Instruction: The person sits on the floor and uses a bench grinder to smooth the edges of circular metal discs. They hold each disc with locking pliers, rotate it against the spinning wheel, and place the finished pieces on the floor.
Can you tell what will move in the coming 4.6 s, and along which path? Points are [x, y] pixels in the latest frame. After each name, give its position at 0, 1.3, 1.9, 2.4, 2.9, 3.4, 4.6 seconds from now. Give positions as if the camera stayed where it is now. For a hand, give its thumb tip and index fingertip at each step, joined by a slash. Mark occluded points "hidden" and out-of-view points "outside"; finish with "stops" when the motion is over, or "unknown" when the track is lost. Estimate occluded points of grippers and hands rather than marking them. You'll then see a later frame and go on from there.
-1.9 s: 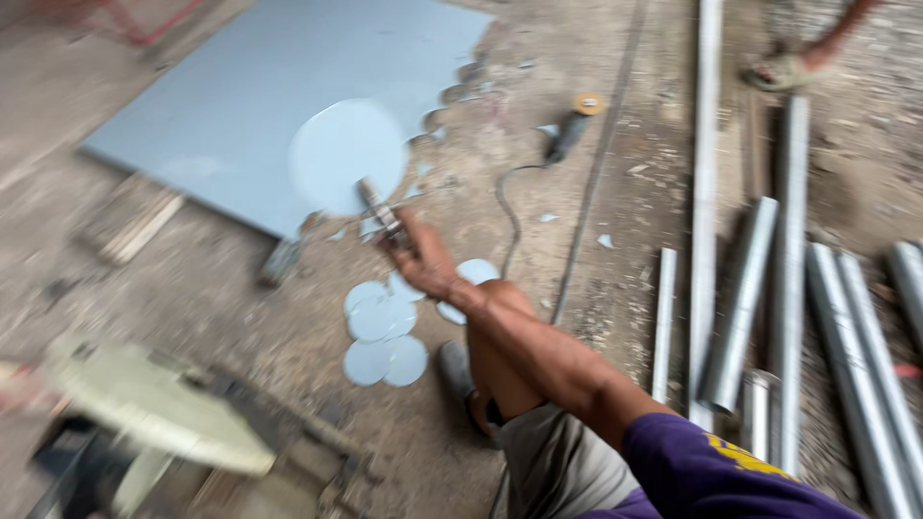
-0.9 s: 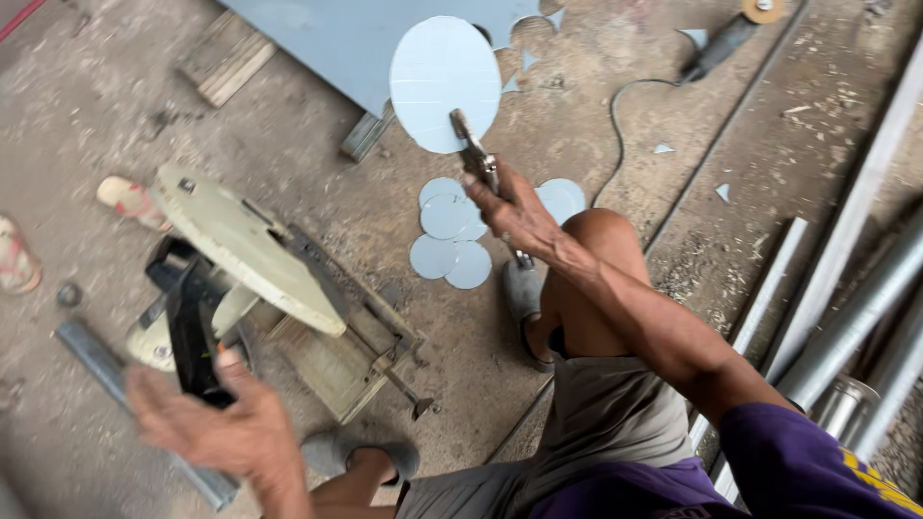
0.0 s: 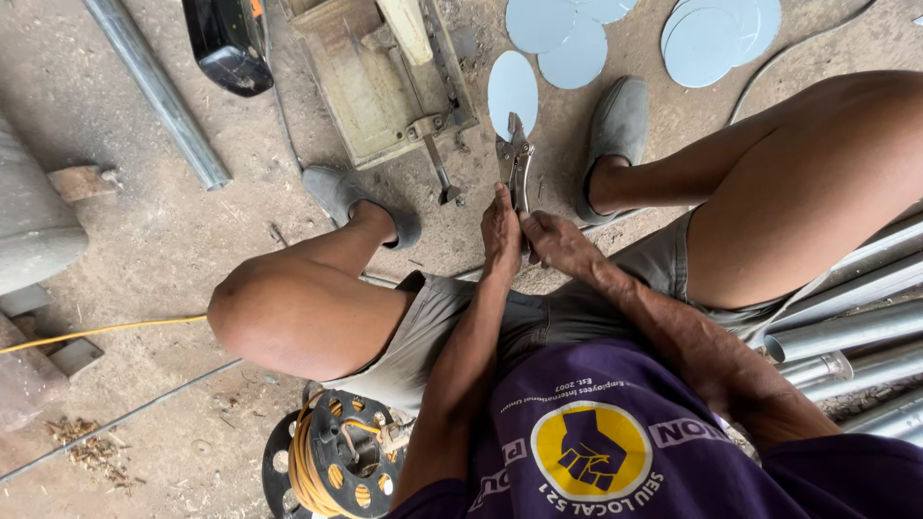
light blue metal disc: [512, 95] [532, 151] [532, 151] [530, 169] [533, 184] [548, 175] [526, 106]
steel locking pliers: [516, 170] [516, 222] [587, 167] [795, 30] outside [761, 104] [582, 232]
left hand: [496, 182]/[522, 207] [502, 226]/[522, 251] [509, 173]/[527, 197] [520, 181]/[529, 134] [524, 170]/[533, 148] [529, 175]/[528, 167] [511, 151]/[500, 130]
right hand: [521, 216]/[525, 230] [529, 213]/[530, 239] [585, 177]/[563, 168] [837, 4]/[773, 18] outside [796, 83]/[744, 61] [553, 238]/[572, 187]

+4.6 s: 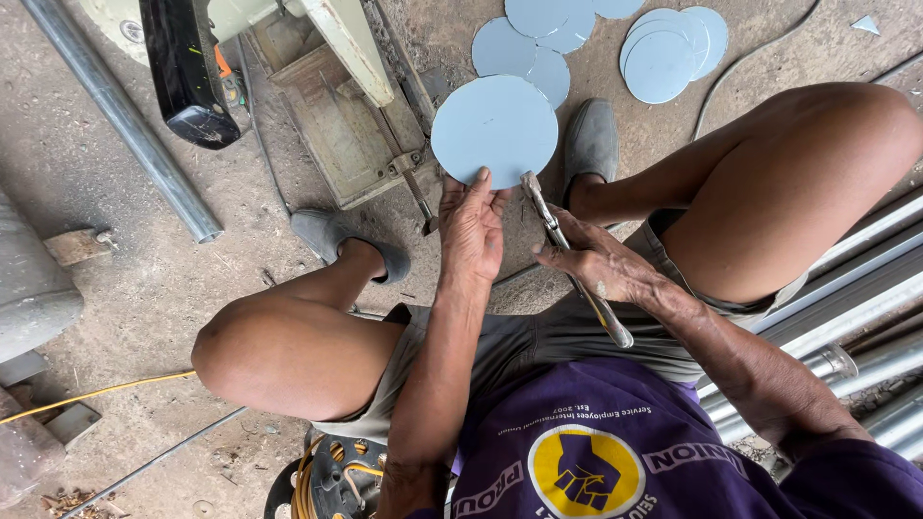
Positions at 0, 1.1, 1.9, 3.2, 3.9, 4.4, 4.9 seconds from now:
light blue metal disc: [495, 131] [498, 145] [524, 97] [493, 144] [490, 156] [487, 161] [467, 159]
steel locking pliers: [562, 245] [565, 236] [571, 194] [552, 220] [549, 217] [547, 213] [528, 216]
left hand: [485, 174]/[473, 156] [472, 185]/[458, 171] [609, 295]/[602, 249] [480, 180]/[483, 181] [453, 169]/[456, 162] [436, 165]/[437, 154] [458, 214]/[475, 200]
right hand: [533, 254]/[549, 204] [539, 245]/[552, 196] [539, 201]/[557, 170] [543, 235]/[537, 193] [540, 236]/[538, 193] [538, 233]/[545, 187] [542, 237]/[538, 211]

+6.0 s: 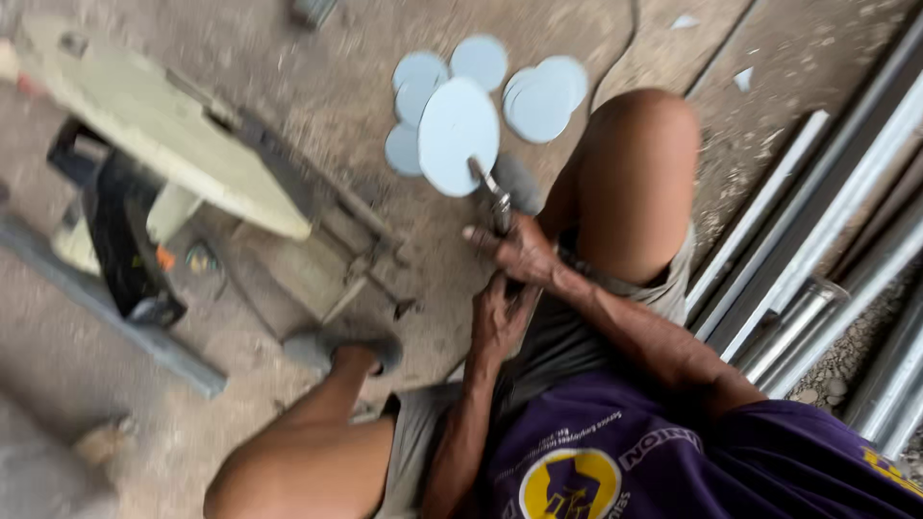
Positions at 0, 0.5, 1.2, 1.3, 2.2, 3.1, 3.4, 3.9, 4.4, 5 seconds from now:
light blue metal disc: [459, 137] [438, 148] [440, 150] [439, 151] [431, 169] [429, 168] [365, 170] [324, 176] [329, 176] [324, 170]
steel locking pliers: [499, 211] [491, 219] [486, 223] [485, 224] [482, 241] [473, 237] [409, 225] [365, 219] [367, 221] [362, 214]
left hand: [534, 286]/[521, 278] [416, 303]/[400, 286] [104, 225]/[143, 250] [109, 224]/[143, 253] [139, 243]/[156, 256] [175, 261]/[191, 278] [210, 265]/[141, 265] [209, 264]/[160, 261] [209, 264]/[162, 256] [210, 259]/[158, 253]
right hand: [471, 237]/[479, 225] [473, 238]/[485, 230] [486, 244]/[487, 222] [483, 247]/[487, 229] [475, 260]/[478, 247] [457, 254]/[464, 243] [401, 241]/[401, 231] [367, 237]/[367, 226] [371, 240]/[371, 226] [370, 232]/[366, 221]

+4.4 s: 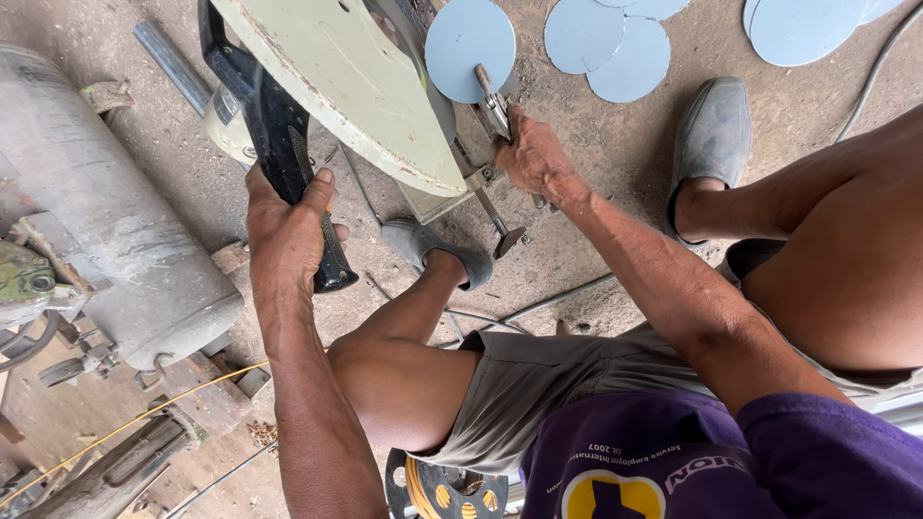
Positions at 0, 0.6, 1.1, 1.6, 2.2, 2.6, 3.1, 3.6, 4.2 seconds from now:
steel locking pliers: [500, 118] [496, 107] [517, 98] [532, 84] [497, 98] [504, 97] [510, 99] [520, 99] [494, 131]
right hand: [498, 145]/[503, 125] [500, 134]/[498, 115] [535, 129]/[526, 119] [551, 111]/[543, 106] [507, 131]/[501, 106] [515, 133]/[507, 108] [528, 132]/[516, 105] [548, 127]/[538, 109] [510, 159]/[522, 137]

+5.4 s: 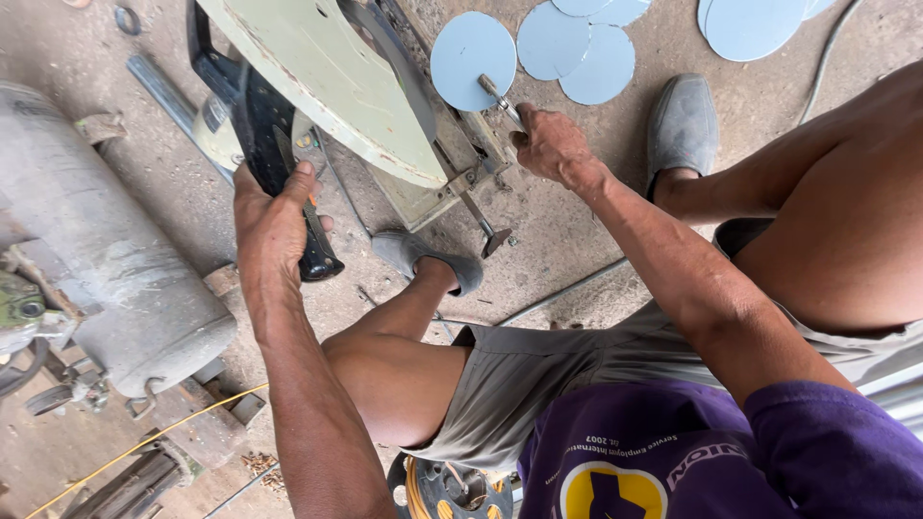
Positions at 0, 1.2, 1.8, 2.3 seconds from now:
light blue metal disc: [473, 61] [446, 62] [494, 39] [492, 50]
steel locking pliers: [511, 112] [490, 105] [553, 83] [551, 82]
right hand: [520, 139]/[521, 127] [511, 129]/[501, 110] [572, 107]/[556, 74] [558, 96]/[556, 75]

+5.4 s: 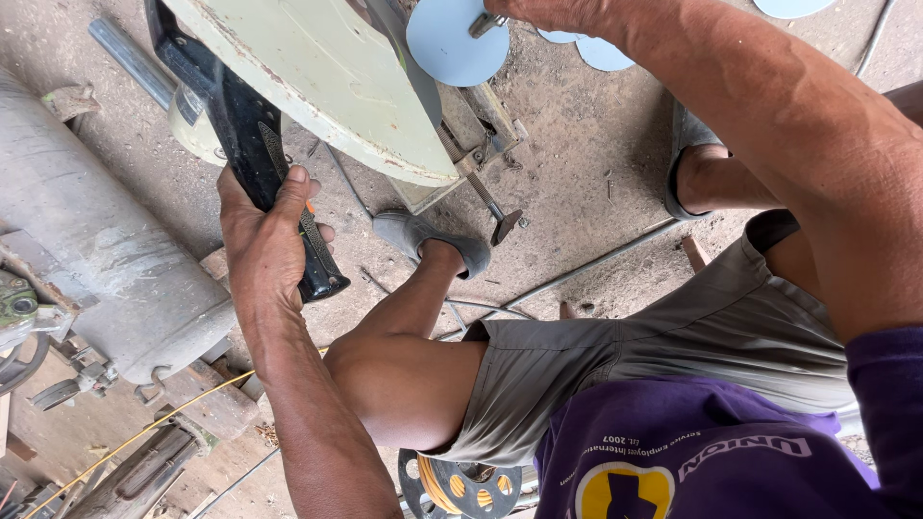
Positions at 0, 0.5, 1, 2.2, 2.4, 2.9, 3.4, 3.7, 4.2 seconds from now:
light blue metal disc: hidden [446, 22] [449, 20] [455, 4] [440, 13] [435, 9] [436, 10] [669, 72] [545, 44]
steel locking pliers: hidden [482, 3] [493, 3] [505, 0] [493, 35] [466, 68] [451, 77] [719, 140] [581, 125]

